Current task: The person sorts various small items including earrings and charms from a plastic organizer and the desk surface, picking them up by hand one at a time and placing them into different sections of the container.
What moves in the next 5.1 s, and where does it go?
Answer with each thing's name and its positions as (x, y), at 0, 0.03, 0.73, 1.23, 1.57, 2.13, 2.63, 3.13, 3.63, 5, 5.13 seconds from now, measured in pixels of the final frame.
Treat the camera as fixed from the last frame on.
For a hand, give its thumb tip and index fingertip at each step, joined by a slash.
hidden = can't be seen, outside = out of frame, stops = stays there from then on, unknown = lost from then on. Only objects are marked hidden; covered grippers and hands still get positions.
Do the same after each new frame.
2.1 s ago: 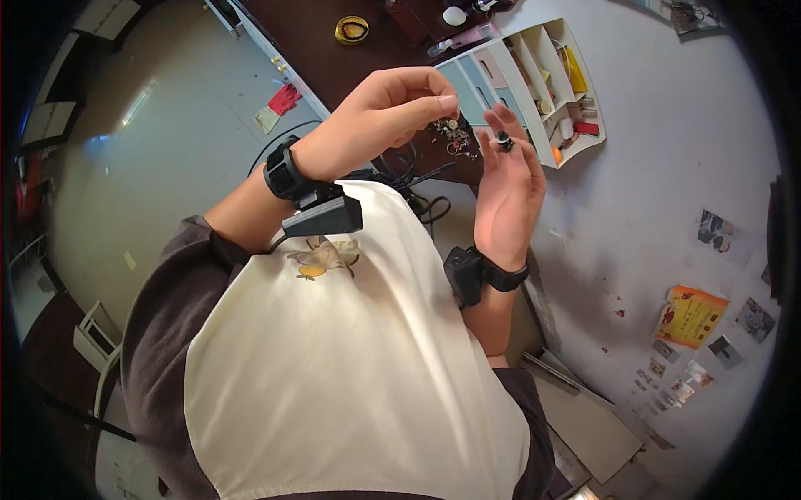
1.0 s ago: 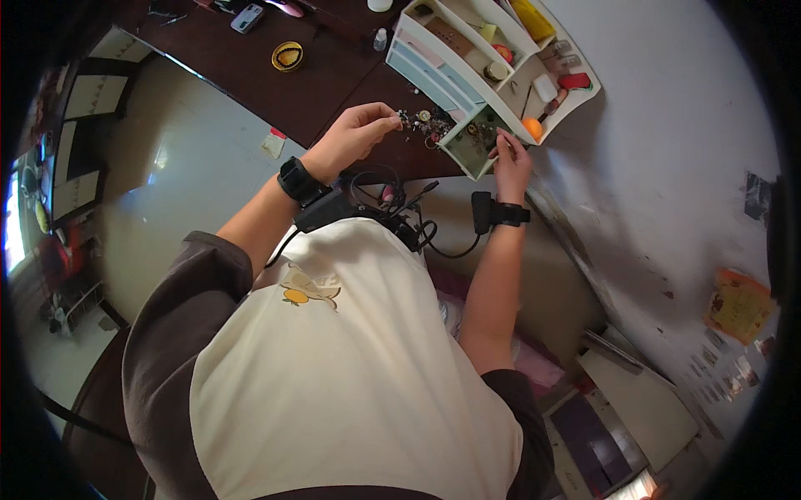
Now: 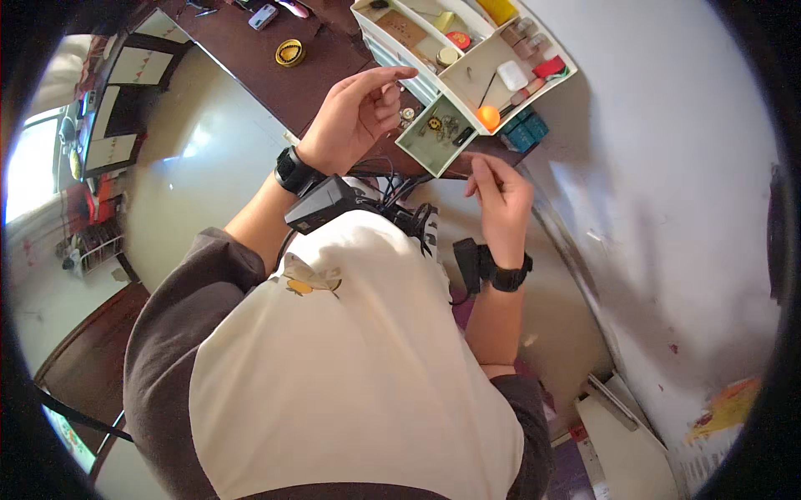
thin chain necklace: (459, 172) (459, 172) (328, 119) (234, 93) (199, 91) (202, 62) (207, 31) (193, 65) (231, 123) hidden hidden
left hand: (391, 71)/(417, 72) (389, 70)/(416, 69) (289, 52)/(307, 14) (211, 58)/(225, 44) (202, 71)/(216, 61) (190, 105)/(217, 103) (204, 188)/(226, 170) (215, 168)/(246, 146) (121, 68)/(144, 63) unknown
right hand: (480, 160)/(470, 155) (481, 163)/(471, 158) (436, 182)/(432, 180) (277, 127)/(292, 130) (208, 80)/(207, 95) (192, 63)/(198, 62) (199, 27)/(212, 21) (202, 40)/(211, 35) (222, 116)/(228, 111) (420, 271)/(426, 270) (422, 283)/(429, 282)

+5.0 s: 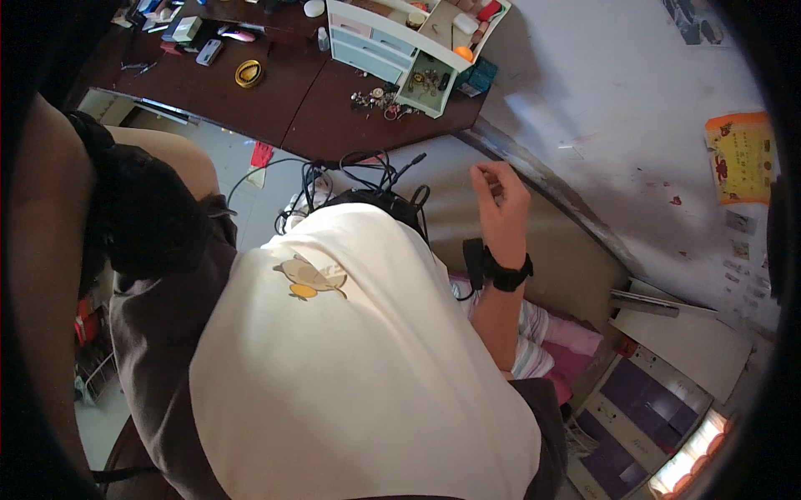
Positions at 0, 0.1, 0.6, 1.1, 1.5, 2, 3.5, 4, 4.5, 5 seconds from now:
thin chain necklace: hidden hidden hidden hidden hidden (496, 111) (539, 134) (521, 99) (443, 62) (442, 94)
right hand: (478, 173)/(480, 174) (484, 183)/(487, 182) (488, 201)/(490, 197) (486, 199)/(489, 195) (500, 166)/(496, 161) (542, 111)/(531, 108) (569, 130)/(553, 123) (563, 125)/(554, 120) (464, 66)/(461, 65) (452, 98)/(453, 94)

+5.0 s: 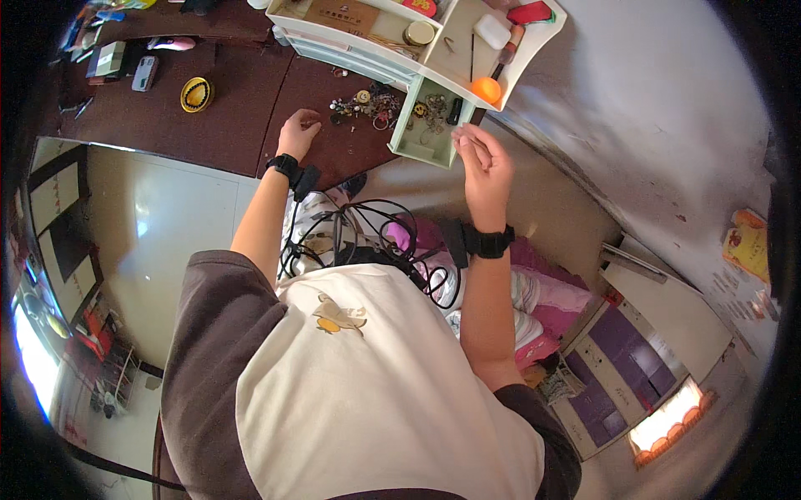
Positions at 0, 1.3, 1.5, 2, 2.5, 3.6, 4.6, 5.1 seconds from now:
pearl and gold jewelry piece: hidden (347, 96) (366, 93) (407, 103) (393, 92) (469, 224) (497, 231) (505, 256)
left hand: (318, 123)/(315, 116) (340, 83)/(346, 77) (362, 79)/(370, 71) (400, 91)/(417, 75) (393, 70)/(426, 59) (337, 63)/(356, 64) (460, 220)/(473, 198) (495, 260)/(512, 247)
right hand: (463, 141)/(464, 127) (464, 177)/(466, 165) (455, 170)/(456, 155) (412, 149)/(418, 124) (398, 155)/(385, 142) (478, 223)/(491, 169) (518, 232)/(509, 187) (534, 266)/(527, 224)

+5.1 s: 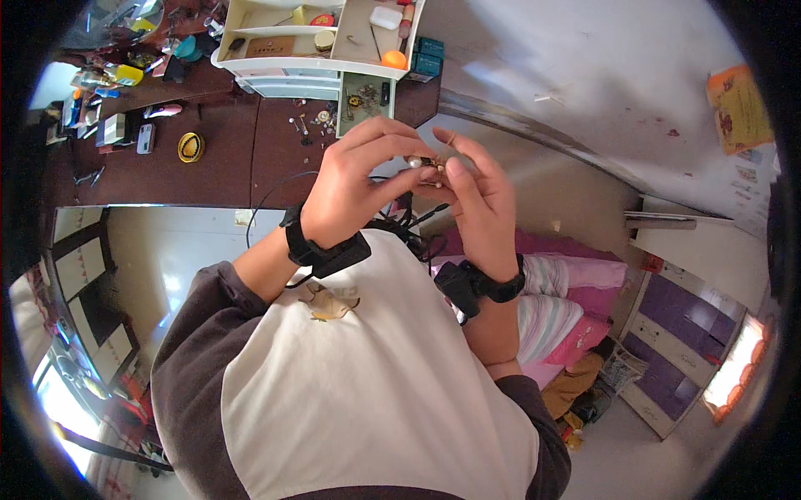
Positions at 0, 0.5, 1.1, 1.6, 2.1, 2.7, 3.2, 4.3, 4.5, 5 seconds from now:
pearl and gold jewelry piece: (425, 164) (515, 171) (558, 189) (575, 225) (599, 209) (474, 137) (383, 100) hidden hidden hidden
left hand: (420, 173)/(425, 152) (510, 165)/(515, 149) (561, 193)/(555, 184) (553, 200)/(553, 199) (581, 254)/(585, 235) (272, 147)/(265, 120) (320, 178)/(315, 175) (276, 145)/(276, 143) (263, 128)/(265, 117) (486, 186)/(485, 132)
right hand: (456, 162)/(438, 131) (527, 199)/(521, 177) (554, 199)/(554, 181) (583, 225)/(589, 213) (613, 208)/(600, 189) (486, 129)/(476, 123) (386, 96)/(384, 91) (408, 106)/(404, 99) (434, 93)/(429, 88) (555, 179)/(573, 155)

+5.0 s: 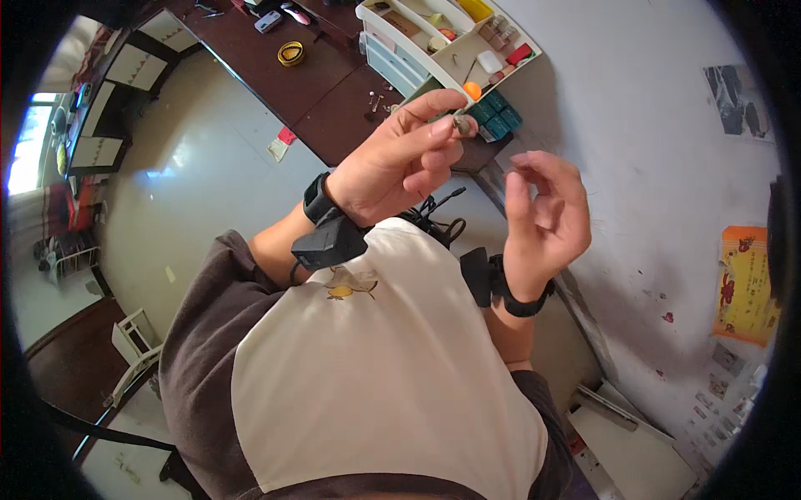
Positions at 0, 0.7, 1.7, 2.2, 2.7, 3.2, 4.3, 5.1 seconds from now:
small silver ring: (461, 124) (525, 165) (426, 118) hidden hidden hidden hidden hidden
tiny metal earring: hidden hidden hidden hidden hidden (378, 87) (414, 111) hidden
left hand: (436, 117)/(464, 97) (507, 170)/(513, 141) (350, 150)/(350, 146) (366, 149)/(364, 143) (373, 135)/(375, 130) (377, 89)/(378, 88) (408, 102)/(410, 102) (360, 124)/(356, 115)
right hand: (508, 173)/(531, 154) (522, 174)/(536, 160) (428, 122)/(432, 118) (418, 135)/(421, 130) (428, 166)/(433, 162) (437, 157)/(443, 150) (493, 216)/(498, 208) (450, 224)/(456, 218)

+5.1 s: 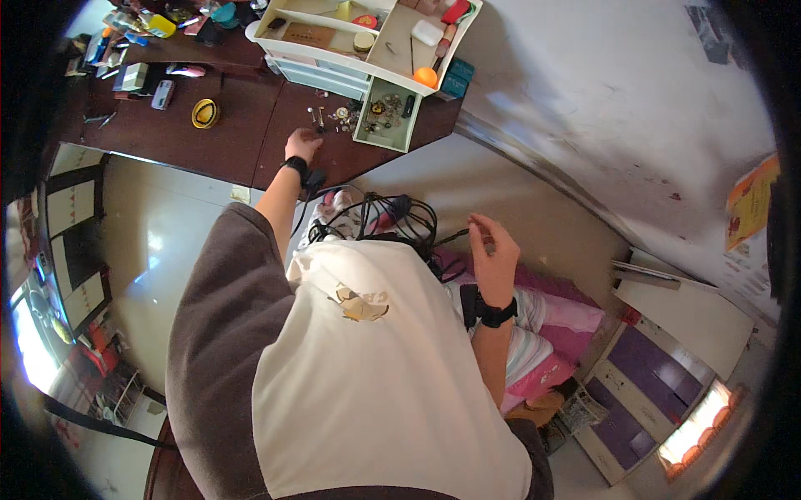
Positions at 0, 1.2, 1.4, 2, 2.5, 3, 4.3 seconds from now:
black and gold brooch: hidden (411, 129) (477, 197) (547, 253) (564, 279) (573, 288) (582, 300)
left hand: (319, 140)/(309, 132) (393, 137)/(409, 131) (463, 200)/(474, 194) (539, 251)/(539, 245) (547, 281)/(553, 270) (556, 295)/(566, 261) (562, 306)/(567, 293)
right hand: (477, 227)/(478, 217) (460, 178)/(464, 151) (490, 201)/(496, 172) (553, 251)/(552, 232) (566, 273)/(558, 260) (569, 281)/(565, 269) (573, 296)/(587, 287)

